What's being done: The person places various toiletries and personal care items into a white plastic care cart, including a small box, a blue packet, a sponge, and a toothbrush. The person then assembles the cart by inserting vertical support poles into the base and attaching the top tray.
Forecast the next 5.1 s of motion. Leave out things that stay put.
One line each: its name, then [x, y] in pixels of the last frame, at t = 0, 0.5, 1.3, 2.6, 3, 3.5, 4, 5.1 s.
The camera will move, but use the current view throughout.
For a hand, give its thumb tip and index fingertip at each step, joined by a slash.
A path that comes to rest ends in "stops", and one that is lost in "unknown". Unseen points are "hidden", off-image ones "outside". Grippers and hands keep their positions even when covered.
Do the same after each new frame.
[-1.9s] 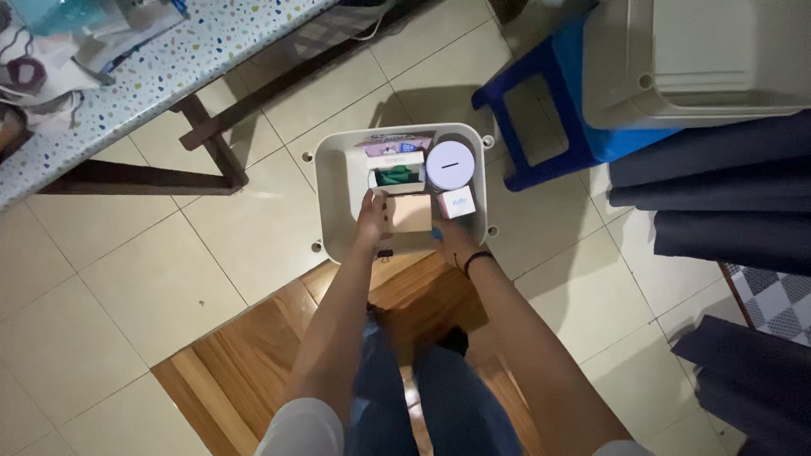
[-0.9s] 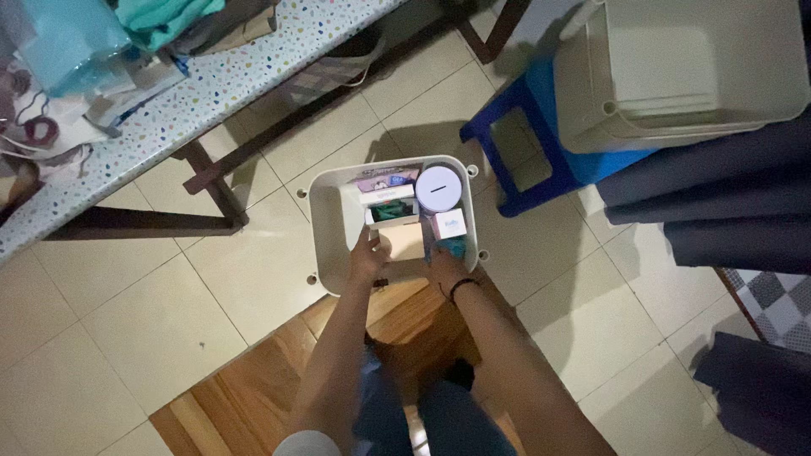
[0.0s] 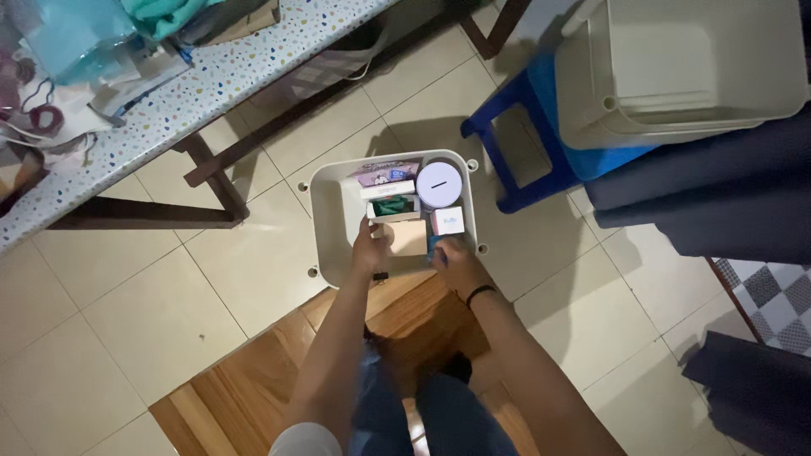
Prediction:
left hand: [385, 236]/[369, 211] [383, 241]/[360, 220] [359, 302]/[357, 284] [181, 269]/[193, 255] [138, 178]/[143, 162] [128, 74]/[136, 62] [149, 33]/[155, 26] outside
right hand: [437, 257]/[438, 253] [443, 258]/[443, 248] [462, 310]/[464, 286] [348, 285]/[357, 247] [301, 179]/[306, 140] [293, 71]/[294, 40] [302, 45]/[307, 23] outside

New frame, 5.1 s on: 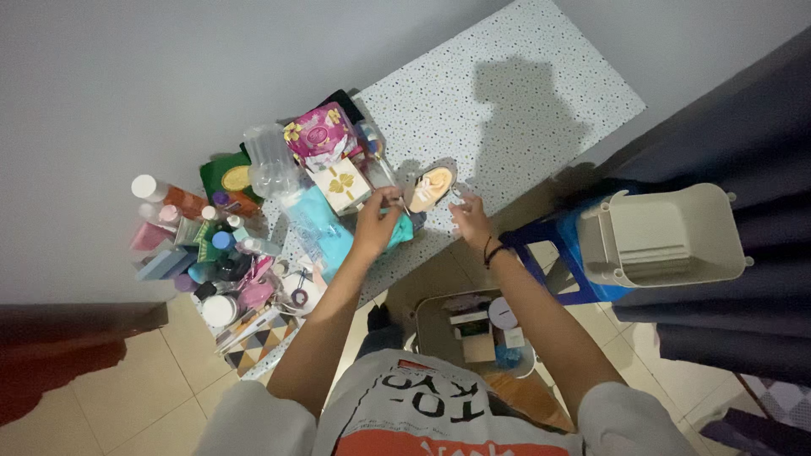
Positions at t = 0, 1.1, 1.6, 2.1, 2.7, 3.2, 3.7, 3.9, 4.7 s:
small beige shoe: [431, 187] [431, 194] [438, 193] [459, 200] [457, 214] [455, 222] [457, 230] [449, 238] [472, 271]
left hand: [398, 208]/[397, 193] [383, 214]/[384, 205] [376, 212]/[376, 204] [380, 215]/[380, 206] [384, 221]/[385, 210] [384, 224]/[385, 215] [415, 250]/[409, 232] [440, 277]/[415, 228] [466, 287]/[459, 269]
right hand: [449, 205]/[466, 197] [438, 185]/[450, 175] [449, 184]/[458, 176] [469, 190]/[484, 177] [466, 209]/[478, 193] [468, 214]/[480, 204] [470, 222]/[466, 220] [459, 254]/[455, 234] [503, 283]/[494, 266]

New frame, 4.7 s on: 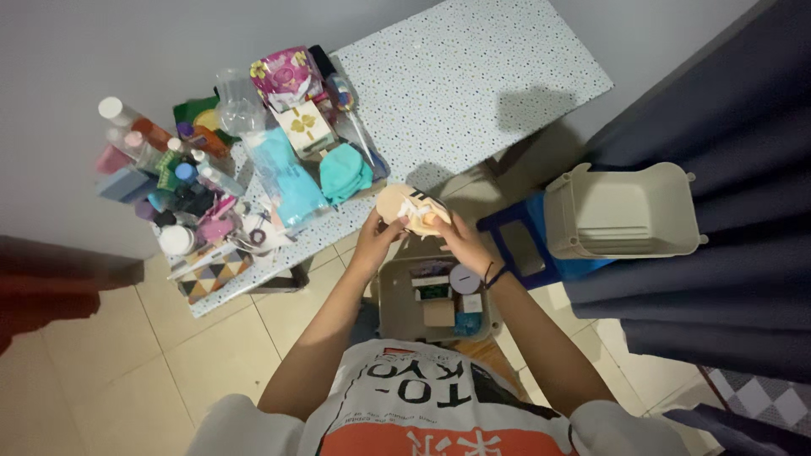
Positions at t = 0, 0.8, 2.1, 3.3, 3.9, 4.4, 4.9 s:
small beige shoe: [413, 210] [409, 264] [389, 410] [440, 385] [430, 348] [431, 330] [430, 322]
left hand: [403, 220]/[400, 206] [395, 249]/[373, 226] [397, 385]/[374, 343] [427, 363]/[415, 340] [421, 331]/[411, 317] [425, 322]/[413, 311] [428, 328]/[421, 316]
right hand: [438, 218]/[435, 208] [435, 250]/[419, 244] [415, 365]/[418, 341] [448, 362]/[447, 344] [433, 344]/[432, 331] [429, 331]/[428, 317] [433, 328]/[435, 320]

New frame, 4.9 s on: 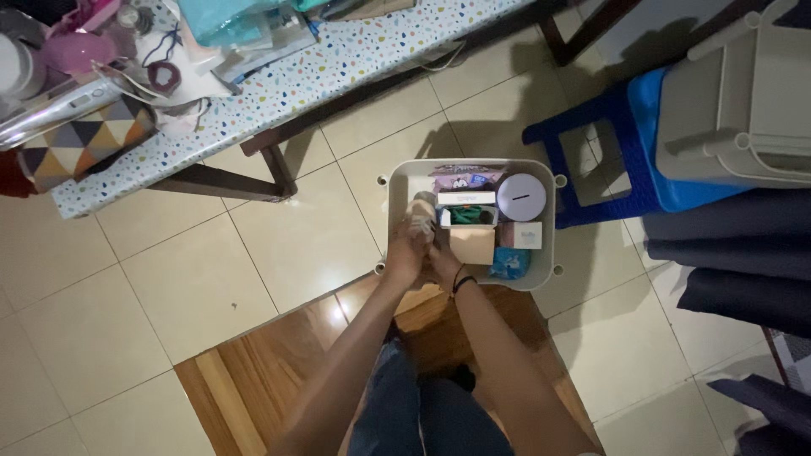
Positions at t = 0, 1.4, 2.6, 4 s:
small beige shoe: [422, 217] [399, 191] stops
left hand: [417, 235]/[410, 219] [394, 236]/[391, 219] [365, 327]/[366, 303] [293, 120]/[295, 99]
right hand: [424, 236]/[429, 229] [443, 240]/[438, 235] [443, 350]/[459, 295] [429, 161]/[437, 107]

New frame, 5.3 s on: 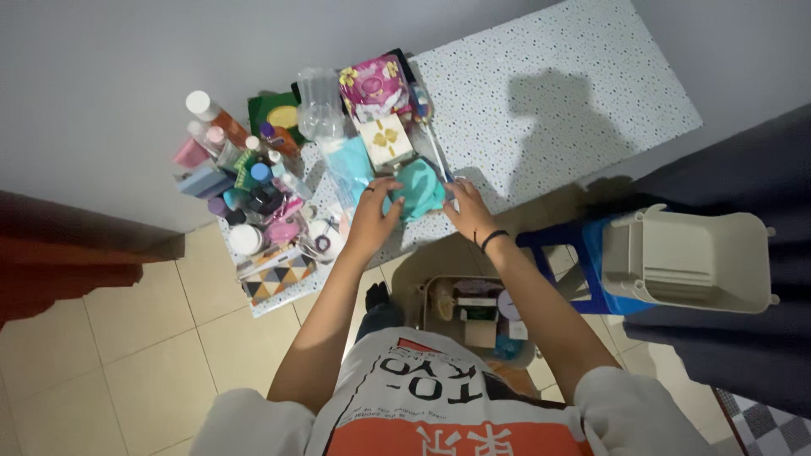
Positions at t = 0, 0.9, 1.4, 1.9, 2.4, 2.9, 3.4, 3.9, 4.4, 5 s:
rainbow brush with white handle: [428, 128] [431, 130] [436, 132] [451, 135] [456, 142] [441, 172] [441, 213] [439, 242] [434, 283] [438, 342]
white packet in clear plastic: hidden [425, 141] [432, 141] [452, 146] [464, 160] [452, 190] [469, 236] [478, 272] [457, 322] [459, 399]
left hand: [401, 201]/[399, 186] [375, 178]/[374, 165] [377, 180]/[375, 168] [386, 186]/[385, 172] [404, 194]/[406, 183] [439, 215]/[434, 201] [466, 235]/[458, 238] [471, 272]/[461, 270] [453, 327]/[451, 314] [442, 398]/[438, 373]
right hand: [444, 202]/[446, 184] [425, 172]/[432, 158] [441, 162]/[439, 159] [463, 170]/[457, 164] [468, 199]/[465, 179] [461, 243]/[460, 219] [484, 290]/[482, 266] [492, 336]/[485, 310] [482, 339]/[489, 310] [470, 403]/[466, 397]

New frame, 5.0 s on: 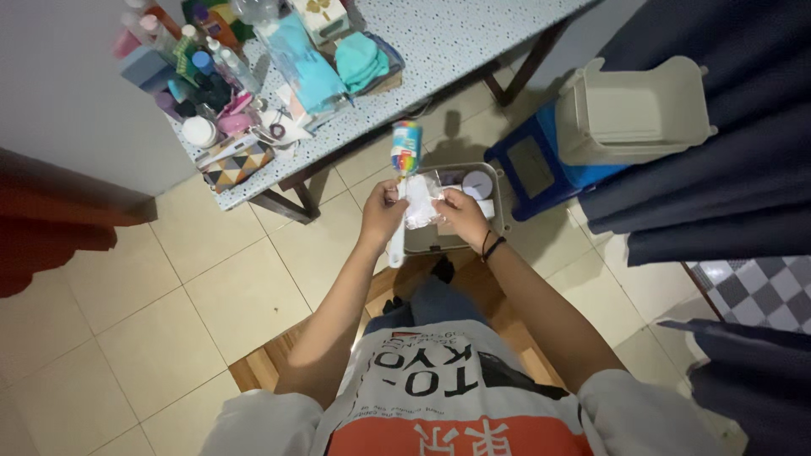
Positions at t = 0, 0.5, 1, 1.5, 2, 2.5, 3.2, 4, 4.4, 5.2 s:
rainbow brush with white handle: [403, 181] [396, 204] [401, 218] [412, 222] [418, 220] [425, 214] [431, 216] [427, 216] stops
white packet in clear plastic: [422, 200] [438, 219] [447, 235] [439, 236] [443, 235] [442, 238] hidden hidden hidden hidden
left hand: [406, 202]/[400, 183] [396, 223]/[390, 209] [403, 235]/[397, 222] [414, 242]/[408, 227] [421, 240]/[415, 224] [430, 234]/[426, 218] [430, 231]/[431, 214] [435, 224]/[425, 213] [432, 223]/[428, 215] [431, 213]/[434, 217]
right hand: [433, 203]/[430, 202] [452, 224]/[450, 228] [454, 236]/[457, 240] [449, 240]/[450, 239] [441, 240]/[446, 225] [447, 239]/[448, 230] [442, 245]/[434, 236] [439, 236]/[430, 228] [448, 234]/[436, 220] [426, 239]/[429, 222]

